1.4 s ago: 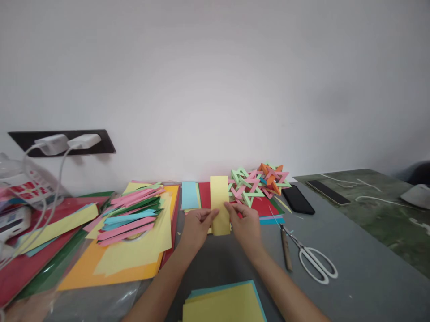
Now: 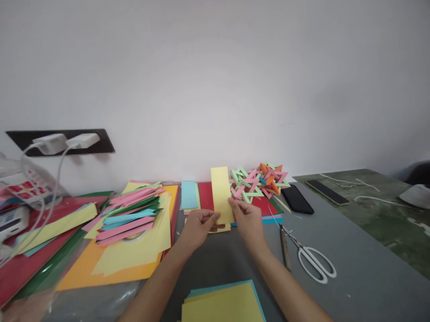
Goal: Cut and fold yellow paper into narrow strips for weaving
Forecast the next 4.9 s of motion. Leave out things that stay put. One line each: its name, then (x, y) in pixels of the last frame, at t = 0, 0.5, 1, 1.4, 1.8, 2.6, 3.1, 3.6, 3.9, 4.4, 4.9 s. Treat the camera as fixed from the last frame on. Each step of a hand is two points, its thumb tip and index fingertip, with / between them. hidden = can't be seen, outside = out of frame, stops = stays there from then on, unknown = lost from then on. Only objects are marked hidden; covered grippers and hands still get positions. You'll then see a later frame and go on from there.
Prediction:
yellow paper sheet: (222, 196) (224, 192) (221, 186) (224, 184) (220, 185) (214, 186) (206, 199) (207, 204) (206, 205) (210, 207) (214, 206)
left hand: (223, 213)/(221, 222) (218, 207)/(221, 209) (217, 205)/(221, 213) (210, 202)/(212, 200) (212, 204)/(210, 203) (209, 204)/(209, 203) (215, 207)/(214, 201) (217, 206)/(219, 202) (217, 207)/(217, 202) (219, 207)/(220, 204) unknown
right hand: (231, 200)/(228, 211) (231, 198)/(226, 205) (232, 197)/(228, 208) (234, 197)/(230, 205) (232, 199)/(227, 207) (226, 204)/(223, 202) (224, 207)/(218, 200) (224, 206)/(217, 200) (224, 207)/(216, 199) (224, 206)/(220, 205) (223, 207)/(223, 208)

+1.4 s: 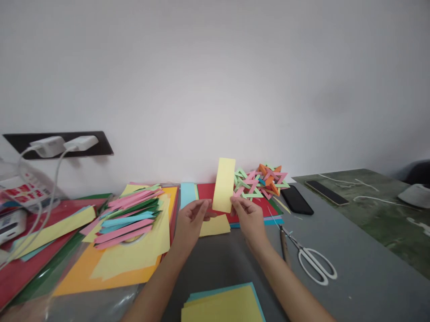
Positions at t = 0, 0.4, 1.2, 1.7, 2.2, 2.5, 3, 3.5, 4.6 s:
yellow paper sheet: (224, 186) (220, 186) (213, 187) (205, 201) (206, 206) (206, 207) (209, 209) (214, 208) (218, 216)
left hand: (209, 204)/(212, 202) (211, 206)/(210, 205) (209, 206)/(208, 205) (215, 209)/(213, 203) (216, 208)/(219, 204) (217, 210)/(217, 204) (218, 209)/(220, 206) unknown
right hand: (234, 198)/(230, 207) (232, 201)/(227, 209) (225, 206)/(222, 204) (224, 209)/(218, 202) (224, 208)/(216, 202) (224, 209)/(216, 201) (223, 208)/(219, 207) (222, 209)/(222, 210) (225, 213)/(226, 213)

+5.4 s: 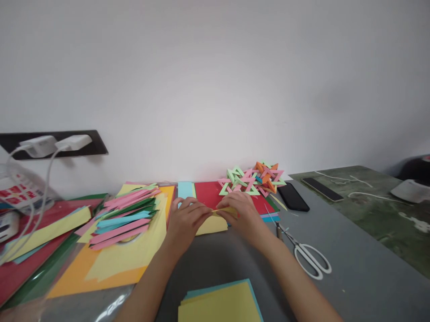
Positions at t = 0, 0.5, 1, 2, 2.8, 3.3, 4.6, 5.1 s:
left hand: (210, 214)/(213, 212) (211, 214)/(212, 212) (213, 215)/(213, 215) (211, 214)/(213, 215) (213, 214)/(213, 217) (204, 207)/(205, 209) (206, 209)/(204, 218) (201, 202)/(203, 208)
right hand: (218, 212)/(219, 211) (219, 212)/(219, 214) (220, 215)/(222, 213) (220, 215)/(219, 214) (221, 213)/(222, 214) (238, 198)/(236, 203) (236, 201)/(236, 207) (243, 193)/(234, 184)

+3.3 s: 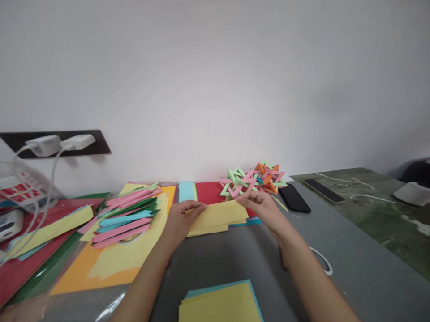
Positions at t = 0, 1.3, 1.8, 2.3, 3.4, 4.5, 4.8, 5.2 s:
yellow paper sheet: (218, 216) (217, 220) (216, 207) (221, 230) (216, 226) (216, 218) (217, 218) (215, 229)
left hand: (205, 207)/(206, 209) (208, 209)/(206, 217) (203, 202)/(205, 208) (216, 214)/(222, 214) (219, 218)/(212, 201) (217, 216)/(207, 196) (220, 219)/(212, 215) (200, 200)/(199, 199)
right hand: (240, 199)/(237, 203) (237, 201)/(237, 207) (244, 194)/(235, 184) (230, 205)/(227, 189) (230, 203)/(228, 192) (222, 208)/(226, 198) (225, 207)/(227, 198) (235, 196)/(233, 190)

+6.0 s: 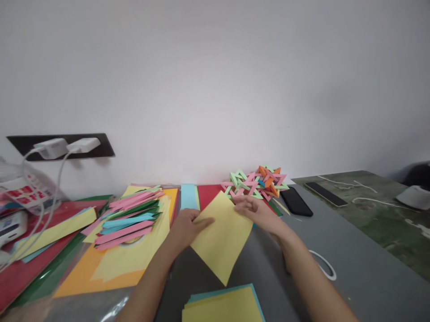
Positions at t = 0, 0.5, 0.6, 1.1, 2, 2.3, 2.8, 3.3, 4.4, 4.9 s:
yellow paper sheet: (222, 235) (216, 221) (214, 223) (216, 217) (200, 216) (215, 215) (203, 217) (198, 206) (207, 222) (209, 221)
left hand: (213, 221)/(208, 230) (201, 203)/(198, 214) (197, 204)/(189, 222) (203, 207)/(193, 228) (203, 203)/(210, 200) (200, 205)/(203, 213) unknown
right hand: (236, 210)/(233, 205) (233, 201)/(227, 204) (233, 203)/(230, 211) (235, 204)/(237, 211) (221, 232)/(211, 219) (237, 207)/(232, 205) (216, 231)/(206, 219) (208, 231)/(197, 214) (205, 230)/(208, 246) (213, 222)/(215, 241)

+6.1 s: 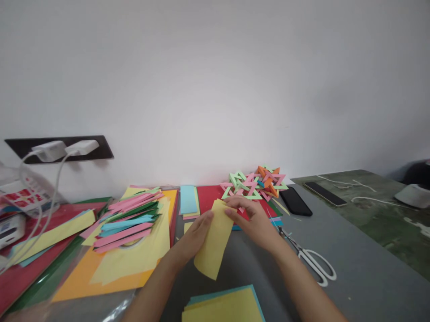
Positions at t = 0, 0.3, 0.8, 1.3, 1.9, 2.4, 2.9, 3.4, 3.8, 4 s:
yellow paper sheet: (215, 239) (214, 236) (217, 240) (210, 237) (213, 218) (216, 234) (220, 241) (218, 239) (216, 240) (216, 243)
left hand: (213, 214)/(222, 217) (217, 213)/(224, 224) (221, 217)/(224, 227) (200, 207)/(203, 206) (206, 208)/(202, 198) unknown
right hand: (228, 209)/(224, 210) (227, 214)/(227, 219) (225, 215)/(226, 217) (206, 227)/(210, 205) (227, 210)/(232, 224) (213, 221)/(224, 237) (217, 220)/(226, 224) (222, 210)/(222, 210) (220, 211)/(217, 210) (219, 212)/(215, 212)

